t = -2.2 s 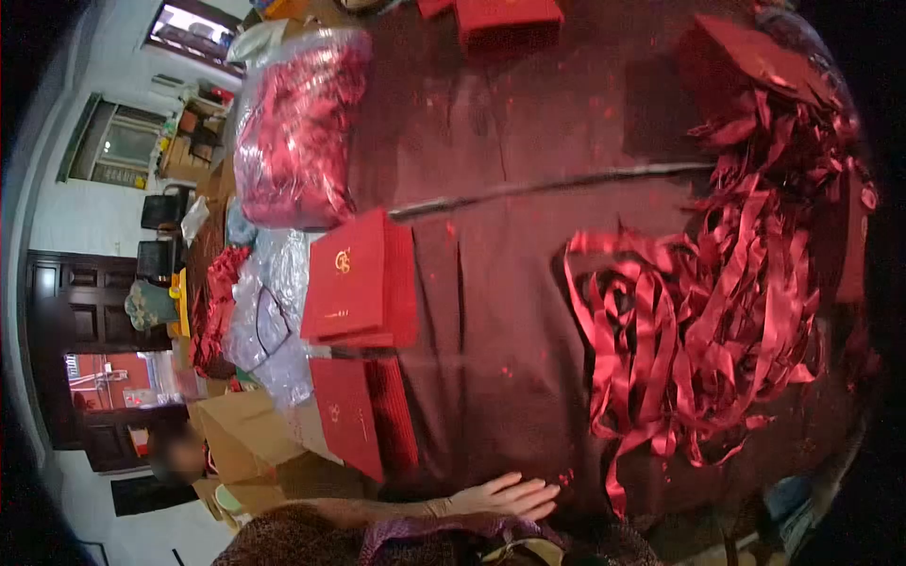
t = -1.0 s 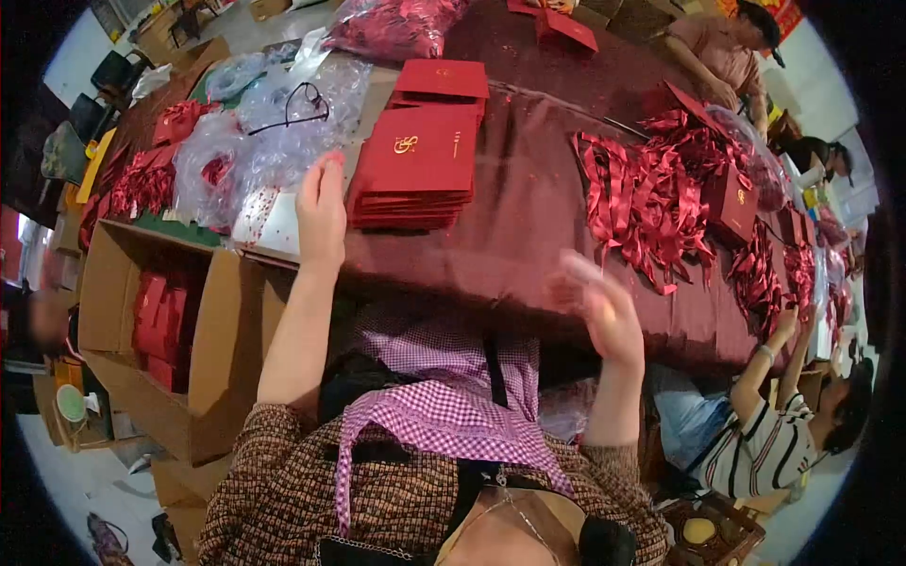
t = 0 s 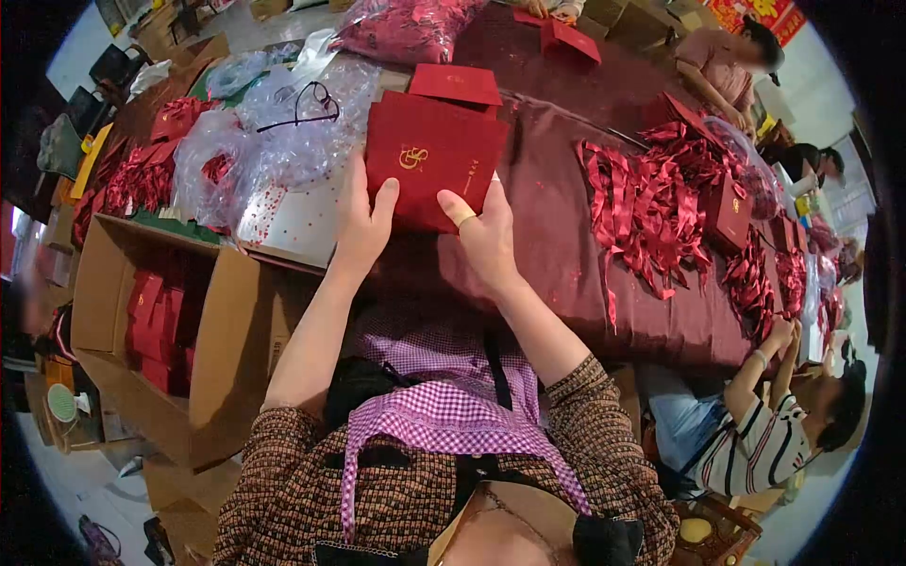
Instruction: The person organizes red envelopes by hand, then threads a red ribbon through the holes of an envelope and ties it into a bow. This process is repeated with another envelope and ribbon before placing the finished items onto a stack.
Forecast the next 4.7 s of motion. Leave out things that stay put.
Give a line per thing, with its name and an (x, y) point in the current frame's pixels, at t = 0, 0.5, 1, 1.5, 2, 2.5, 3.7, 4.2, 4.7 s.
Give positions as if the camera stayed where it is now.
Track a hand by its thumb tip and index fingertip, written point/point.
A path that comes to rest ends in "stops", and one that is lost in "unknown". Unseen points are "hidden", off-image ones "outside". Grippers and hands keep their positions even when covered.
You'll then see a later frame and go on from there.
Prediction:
stack of red envelopes: (432, 163) (451, 158) (583, 159) (541, 221) (547, 224) (521, 238) (499, 217) (517, 220) (517, 220)
stack of red envelopes: (417, 217) (417, 217) (417, 217) (405, 172) (395, 166) (383, 160) (374, 158) stops
left hand: (392, 181)/(367, 149) (388, 179)/(368, 134) (472, 239)/(486, 192) (455, 229)/(459, 197) (448, 217)/(456, 186) (430, 212)/(440, 178) (473, 150)/(478, 108) (472, 138)/(478, 98) (492, 124)/(493, 85)
right hand: (443, 194)/(467, 154) (459, 194)/(492, 156) (594, 209)/(614, 187) (562, 252)/(558, 226) (566, 255)/(564, 237) (549, 259)/(532, 247) (534, 231)/(505, 213) (548, 228)/(524, 203) (579, 174)/(579, 145)

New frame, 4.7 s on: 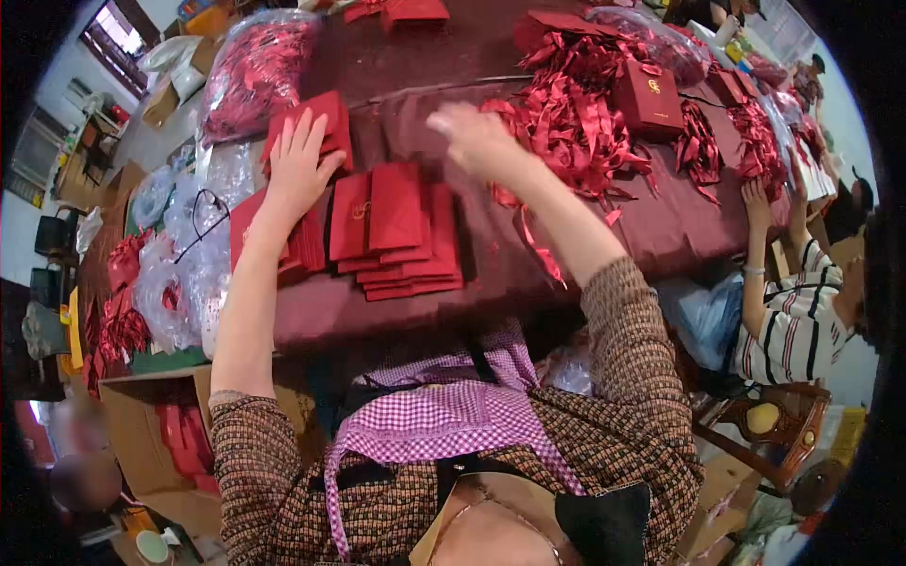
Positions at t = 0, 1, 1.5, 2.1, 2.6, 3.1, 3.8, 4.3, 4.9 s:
red envelope with gold logo: (377, 211) (384, 212) (382, 209) (407, 239) (400, 242) (401, 248) (396, 249) (399, 248) (406, 251)
red satin ribbon: (538, 248) (553, 270) (521, 208) (499, 215) (501, 217) (497, 216) (480, 215) (482, 219) (492, 229)
left hand: (339, 156)/(322, 119) (372, 240)/(343, 220) (367, 232)/(326, 212) (370, 244)/(360, 226) (367, 223)/(369, 212) (364, 233)/(363, 217) (371, 234)/(368, 218) stops
right hand: (451, 149)/(436, 122) (554, 255)/(527, 251) (528, 203)/(522, 193) (407, 229)/(407, 219) (405, 251)/(403, 235) (410, 215)/(410, 206) (388, 211)/(387, 204) (388, 216)/(389, 209) (388, 218)/(389, 211)

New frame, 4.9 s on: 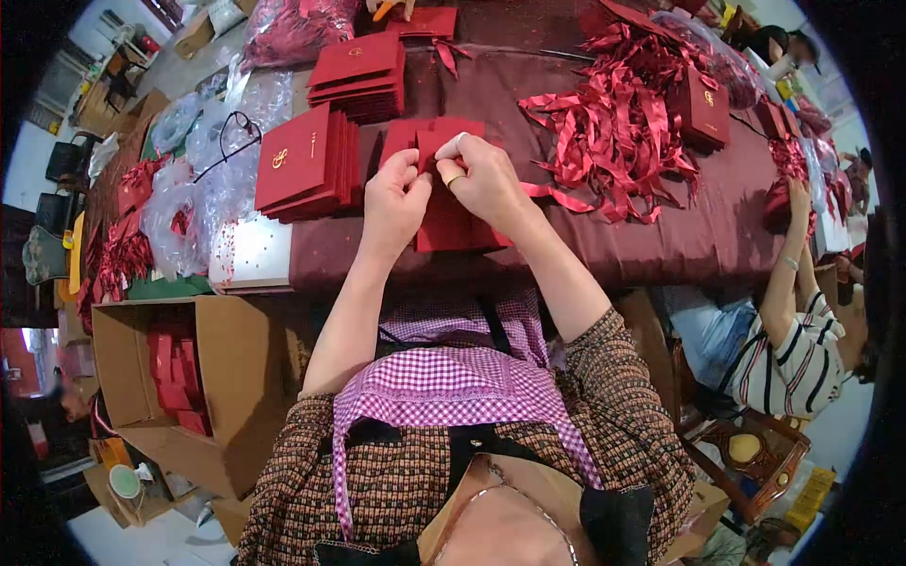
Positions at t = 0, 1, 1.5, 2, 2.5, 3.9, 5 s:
red envelope with gold logo: (456, 198) (461, 193) (469, 190) (460, 208) (470, 212) (467, 187) (478, 182)
red satin ribbon: (545, 194) (542, 185) (506, 209) (416, 164) (455, 161) (487, 157) (463, 160)
left hand: (425, 174)/(421, 154) (422, 171)/(426, 149) (428, 166)/(434, 151) (394, 153)/(401, 159) (432, 196)/(420, 189) (417, 198)/(423, 181) (443, 195)/(439, 186)
right hand: (443, 160)/(445, 154) (452, 154)/(454, 147) (451, 160)/(451, 141) (461, 143)/(451, 137) (463, 141)/(456, 130) (525, 196)/(528, 194) (448, 187)/(451, 184)

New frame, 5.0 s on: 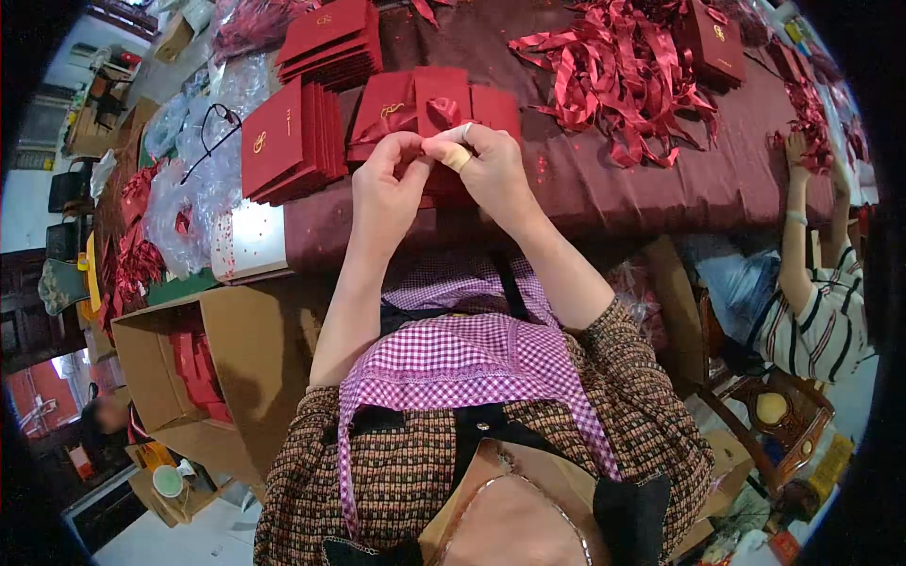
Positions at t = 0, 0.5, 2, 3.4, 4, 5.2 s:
red envelope with gold logo: (464, 134) (465, 136) (474, 135) (487, 246) (451, 232) (438, 176)
red satin ribbon: (444, 112) (454, 110) (461, 112) (405, 177) (402, 143) (354, 133)
left hand: (427, 154)/(422, 144) (421, 156)/(415, 145) (424, 163)/(424, 146) (348, 153)/(349, 165) (423, 193)/(423, 150) (391, 154)/(389, 143)
right hand: (431, 144)/(435, 140) (447, 150)/(451, 144) (443, 160)/(448, 156) (472, 200)/(481, 191) (448, 153)/(441, 159) (439, 126)/(444, 110)

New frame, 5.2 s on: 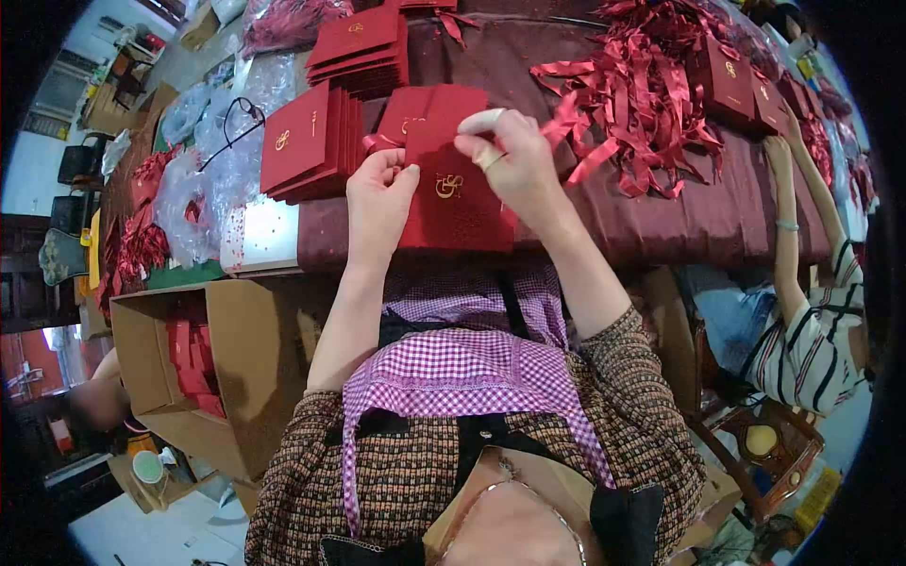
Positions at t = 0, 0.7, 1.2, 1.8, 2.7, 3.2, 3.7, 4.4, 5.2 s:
red envelope with gold logo: (456, 191) (462, 195) (463, 197) (463, 197) (470, 197) (450, 187) (464, 202) (478, 188) (459, 159)
red satin ribbon: (379, 141) (378, 145) (378, 147) (379, 149) (379, 148) (367, 137) (390, 131) (410, 131) (385, 126)
red satin ribbon: (563, 125) (538, 164) (533, 158) (532, 158) (544, 174) (467, 171) (478, 183) (463, 144) (476, 133)
left hand: (414, 165)/(412, 155) (420, 170)/(414, 151) (425, 166)/(420, 150) (427, 168)/(423, 151) (416, 165)/(418, 149) (390, 155)/(401, 150) (413, 158)/(419, 157) (432, 184)/(416, 181) (408, 160)/(405, 153)
right hand: (462, 143)/(469, 128) (449, 155)/(446, 142) (443, 154)/(446, 145) (441, 158)/(444, 150) (452, 161)/(451, 151) (477, 113)/(476, 108) (455, 129)/(453, 118) (468, 116)/(465, 102) (572, 138)/(571, 121)

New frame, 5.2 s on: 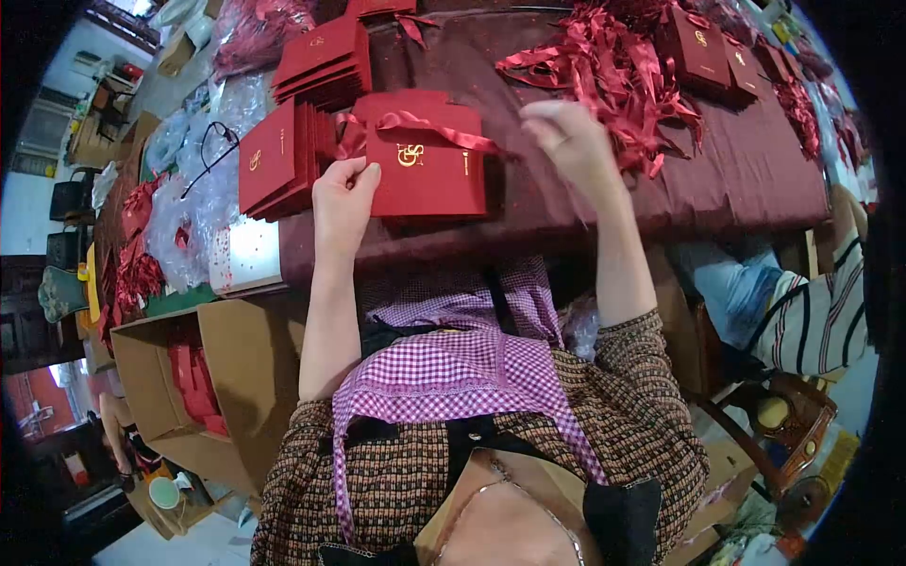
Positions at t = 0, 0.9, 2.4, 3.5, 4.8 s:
red envelope with gold logo: (425, 160) (431, 159) (448, 142) (462, 245) outside
red satin ribbon: (348, 136) (356, 127) (366, 122) hidden outside
red satin ribbon: (439, 132) (452, 111) (429, 121) (410, 200) outside
left hand: (374, 166)/(371, 161) (379, 162)/(380, 153) (406, 180)/(406, 166) (382, 187)/(387, 188) (460, 134)/(466, 136)
right hand: (535, 125)/(533, 108) (503, 159)/(488, 140) (424, 173)/(435, 169) (442, 202)/(447, 194) (582, 8)/outside

